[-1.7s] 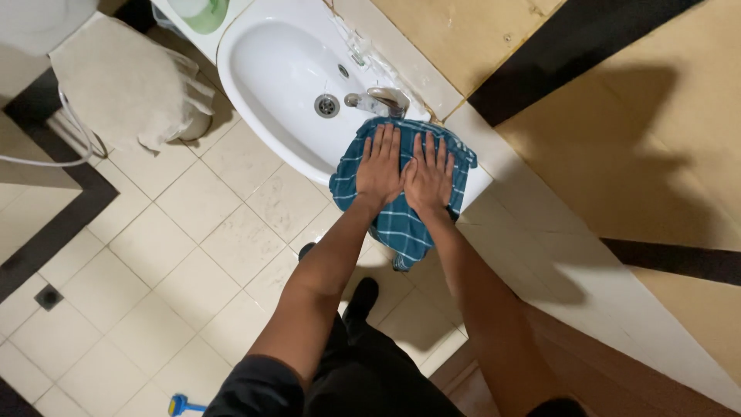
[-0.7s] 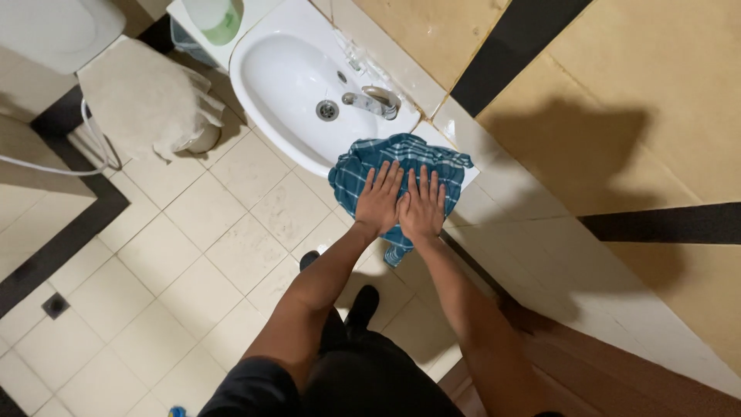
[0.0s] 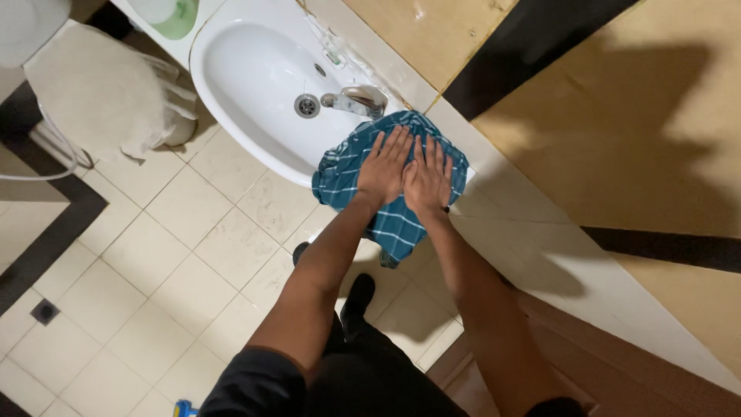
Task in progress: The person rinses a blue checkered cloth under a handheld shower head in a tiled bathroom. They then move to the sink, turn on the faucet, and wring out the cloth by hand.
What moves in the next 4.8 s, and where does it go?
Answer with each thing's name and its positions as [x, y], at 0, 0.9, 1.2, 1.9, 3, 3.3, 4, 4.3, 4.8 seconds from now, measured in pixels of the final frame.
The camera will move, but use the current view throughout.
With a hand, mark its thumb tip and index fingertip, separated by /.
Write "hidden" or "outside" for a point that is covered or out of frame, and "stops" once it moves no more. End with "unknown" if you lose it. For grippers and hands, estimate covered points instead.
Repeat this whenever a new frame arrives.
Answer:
blue checkered cloth: [393, 178] [389, 199] [391, 192] [399, 186] [395, 183] [403, 177] [392, 192] [394, 185] [404, 182]
left hand: [413, 164]/[410, 135] [402, 212]/[401, 182] [406, 196]/[406, 167] [428, 180]/[428, 149] [413, 188]/[423, 159] [427, 173]/[435, 145] [404, 205]/[413, 176] [401, 209]/[411, 180] [425, 178]/[435, 152]
right hand: [412, 162]/[419, 136] [403, 211]/[412, 185] [408, 195]/[418, 169] [428, 181]/[441, 157] [416, 185]/[437, 167] [429, 169]/[449, 151] [403, 206]/[424, 187] [400, 208]/[420, 187] [427, 175]/[447, 156]

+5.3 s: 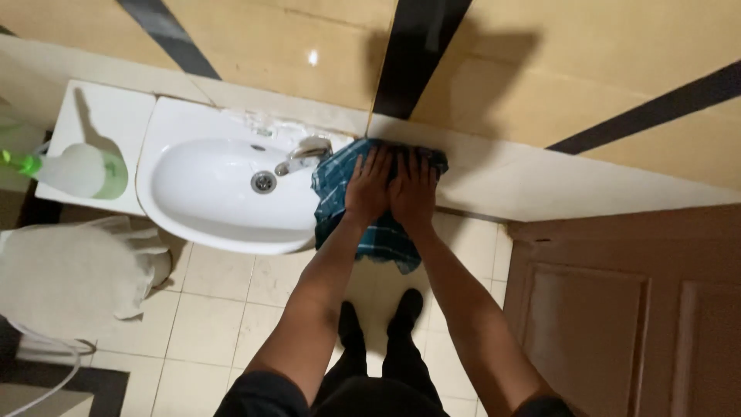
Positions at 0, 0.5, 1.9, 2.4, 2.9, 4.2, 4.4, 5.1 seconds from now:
blue checkered cloth: [377, 199] [373, 215] [376, 204] [372, 211] [376, 205] [373, 215] [377, 216] [372, 211]
left hand: [394, 187]/[390, 160] [390, 225]/[382, 198] [394, 194]/[386, 166] [392, 231]/[385, 202] [390, 193]/[386, 168] [392, 230]/[387, 202] [394, 216]/[392, 191] [390, 190]/[385, 170]
right hand: [395, 182]/[401, 157] [390, 224]/[397, 199] [395, 195]/[403, 171] [391, 230]/[398, 206] [392, 192]/[402, 167] [391, 229]/[399, 204] [394, 216]/[402, 191] [390, 189]/[393, 164]

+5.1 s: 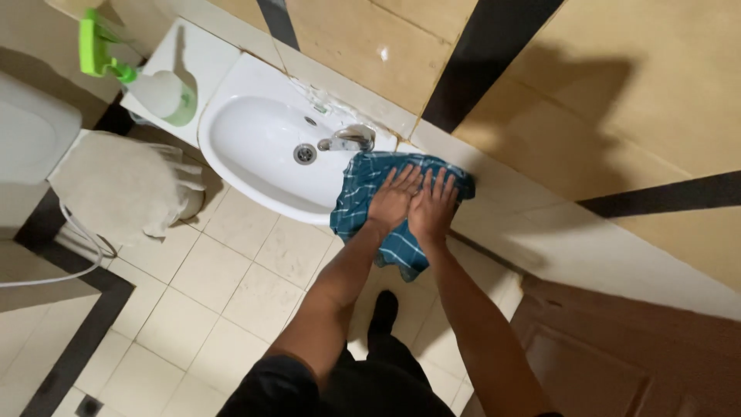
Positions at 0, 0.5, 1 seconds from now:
blue checkered cloth: [396, 206] [391, 216] [377, 216]
left hand: [420, 192]/[421, 173] [399, 228]/[398, 213] [372, 218]/[373, 199]
right hand: [420, 191]/[430, 169] [398, 225]/[403, 203] [373, 212]/[379, 191]

